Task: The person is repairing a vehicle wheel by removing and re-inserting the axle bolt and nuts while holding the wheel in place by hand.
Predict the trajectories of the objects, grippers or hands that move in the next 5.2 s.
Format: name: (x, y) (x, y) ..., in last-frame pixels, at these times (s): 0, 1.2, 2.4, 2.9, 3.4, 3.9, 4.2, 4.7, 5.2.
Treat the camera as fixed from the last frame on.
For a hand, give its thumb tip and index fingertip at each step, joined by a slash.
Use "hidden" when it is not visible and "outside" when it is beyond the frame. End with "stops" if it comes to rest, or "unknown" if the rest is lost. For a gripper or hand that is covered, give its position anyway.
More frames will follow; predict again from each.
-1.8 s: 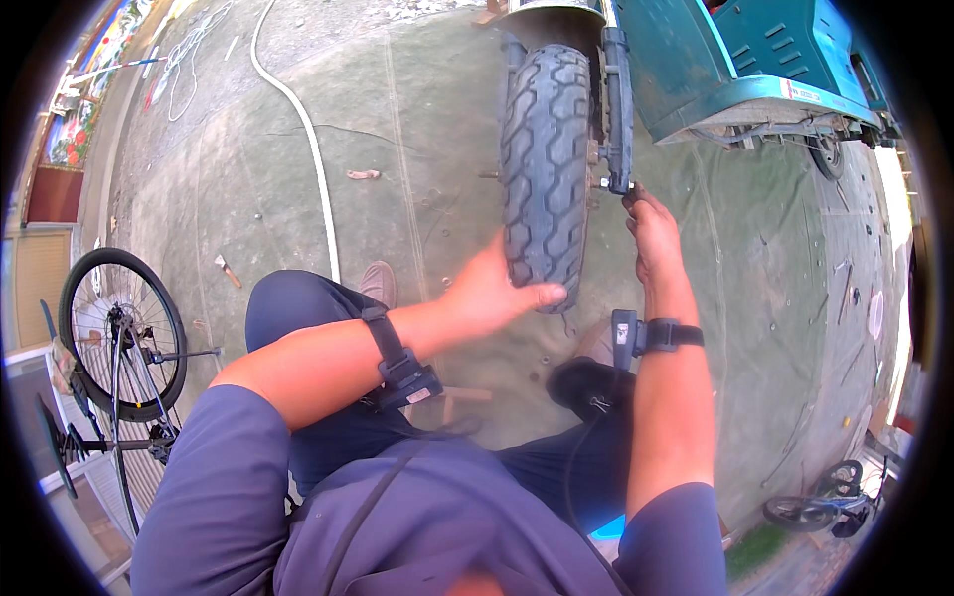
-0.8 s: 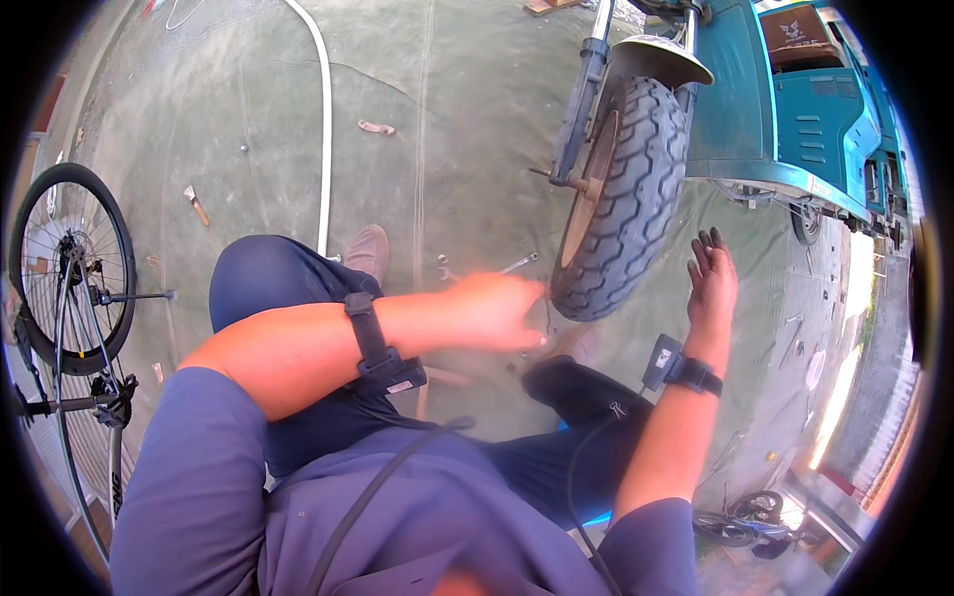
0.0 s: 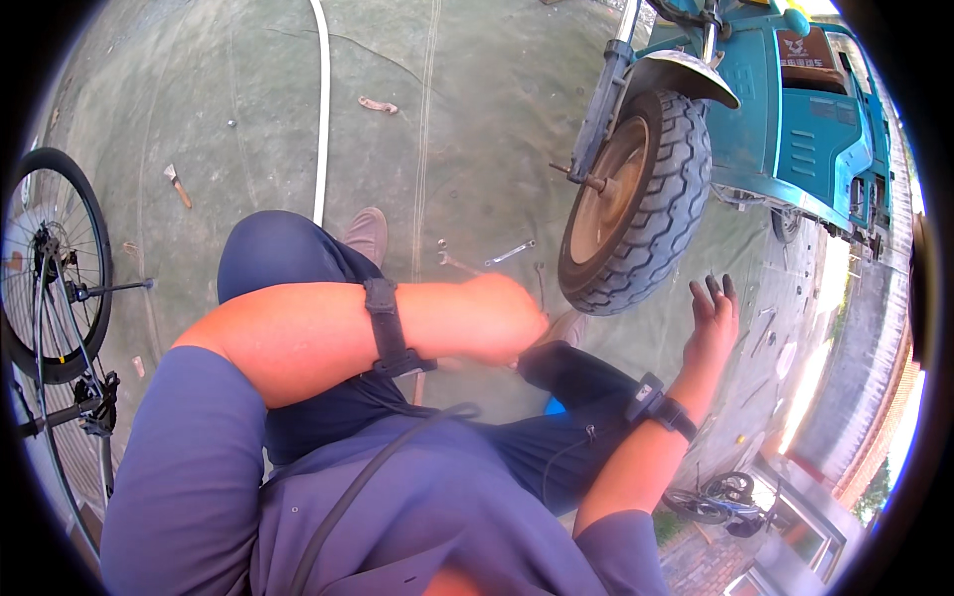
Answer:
left hand: (504, 360)/(514, 331) (492, 362)/(503, 337) (478, 348)/(476, 335) (549, 153)/(538, 128) (547, 139)/(533, 120) (550, 133)/(535, 116) (554, 136)/(538, 121) (575, 154)/(561, 138) (606, 132)/(599, 124)
right hand: (723, 296)/(727, 277) (711, 277)/(718, 259) (713, 275)/(718, 258) (715, 273)/(721, 256) (714, 275)/(720, 258) (716, 274)/(721, 257) (715, 274)/(720, 257) (714, 293)/(719, 277) (705, 319)/(712, 304)

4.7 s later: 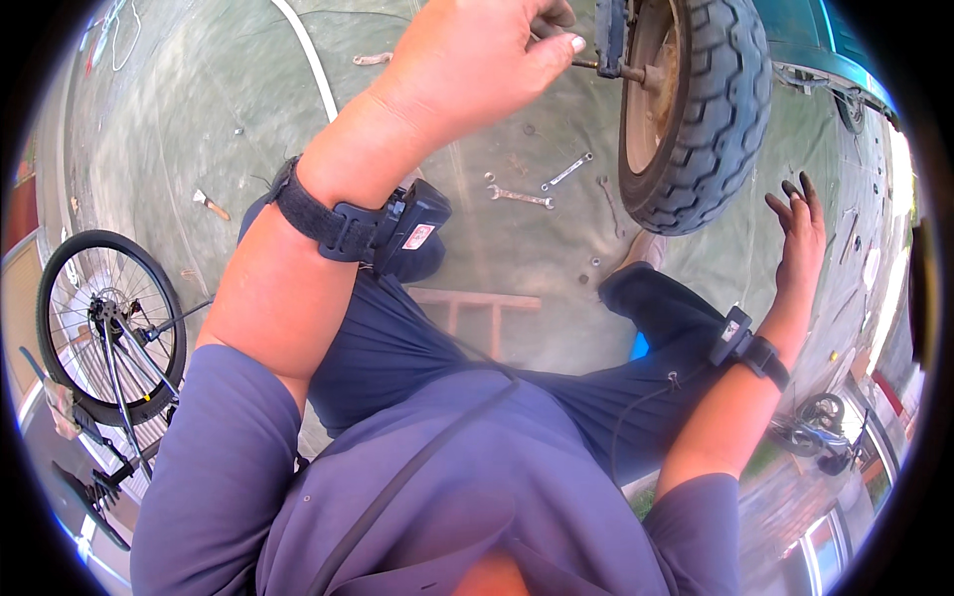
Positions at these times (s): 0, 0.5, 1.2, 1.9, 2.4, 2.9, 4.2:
left hand: (575, 36)/(553, 23) (608, 2)/outside outside outside outside outside outside
right hand: (799, 196)/(801, 175) (794, 228)/(798, 208) (801, 231)/(805, 208) unknown

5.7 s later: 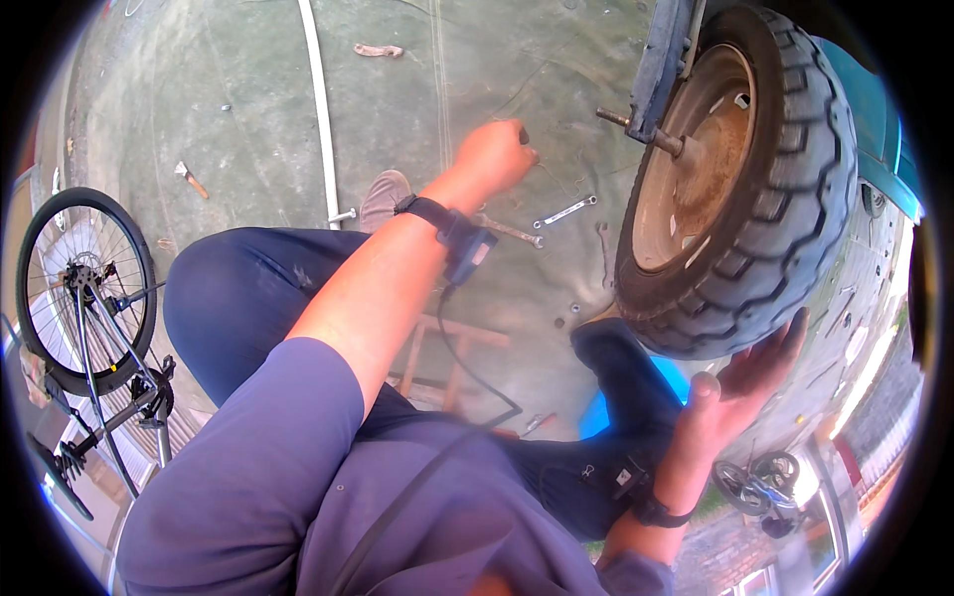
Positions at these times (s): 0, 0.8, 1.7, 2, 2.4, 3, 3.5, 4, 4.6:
scooter front wheel with knobby tire: (735, 182) (720, 150) hidden hidden (727, 156) (730, 154) (727, 152) (732, 156) (729, 160)
small metal washer: hidden hidden hidden (521, 155) (524, 116) (599, 109) (626, 128) stops
left hand: (531, 156)/(519, 141) (533, 163)/(532, 155) (530, 169)/(529, 164) (522, 163)/(521, 156) (509, 112)/(526, 115) (597, 113)/(600, 110) (626, 132)/(624, 117) (513, 126)/(506, 121) (483, 155)/(480, 144)
right hand: (711, 385)/(802, 313) (745, 371)/(816, 319) unknown

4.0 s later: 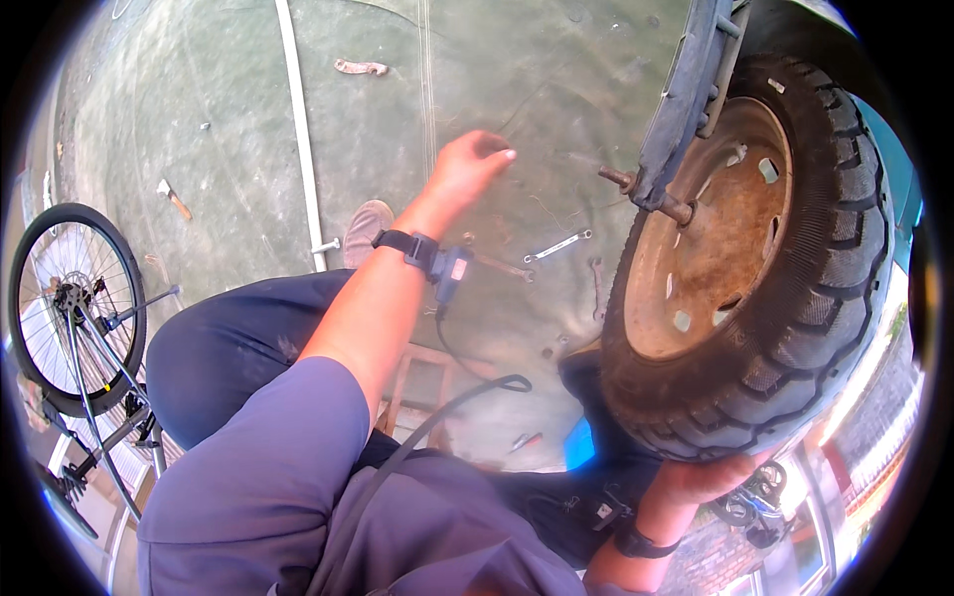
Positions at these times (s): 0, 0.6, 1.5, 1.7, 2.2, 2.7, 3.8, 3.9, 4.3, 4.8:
scooter front wheel with knobby tire: (747, 256) (743, 255) (743, 253) (743, 253) (741, 252) (734, 252) (750, 268) (750, 272) (753, 280) (755, 282)
silver axle nut: (468, 237) (468, 237) hidden hidden hidden (469, 237) (593, 166) stops
left hand: (503, 158)/(496, 149) (471, 182)/(468, 169) (624, 189)/(620, 168) (624, 193)/(624, 171) (482, 215)/(475, 196) (462, 243)/(463, 232) (597, 149)/(585, 167) (598, 149)/(586, 165) (589, 154)/(592, 152) (590, 144)/(589, 157)
right hand: (748, 468)/(783, 390) (738, 482)/(774, 409) (746, 469)/(780, 387) (747, 468)/(776, 387) (756, 467)/(783, 386) (772, 461)/(781, 385) (755, 412)/(793, 337) (752, 410)/(791, 337) (743, 405)/(790, 332) (742, 402)/(792, 329)

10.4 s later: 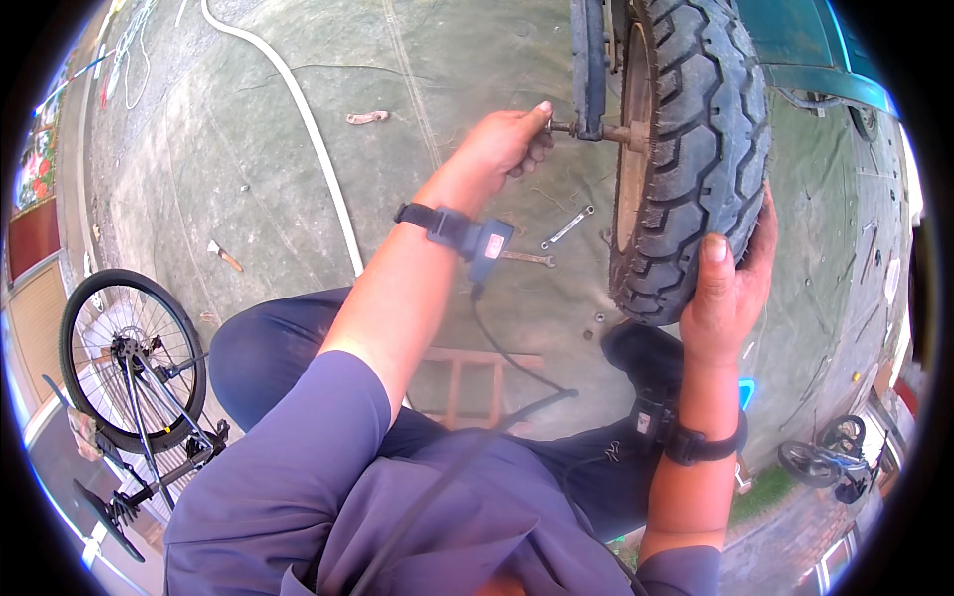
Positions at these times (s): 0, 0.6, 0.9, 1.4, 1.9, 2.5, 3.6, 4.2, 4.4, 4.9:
left hand: (549, 111)/(553, 140) (541, 112)/(549, 122) (548, 113)/(552, 126) (549, 111)/(558, 141) (551, 116)/(560, 126) (551, 128)/(557, 119) (546, 121)/(550, 131) (548, 129)/(551, 120) (546, 130)/(551, 123) (543, 116)/(551, 136)

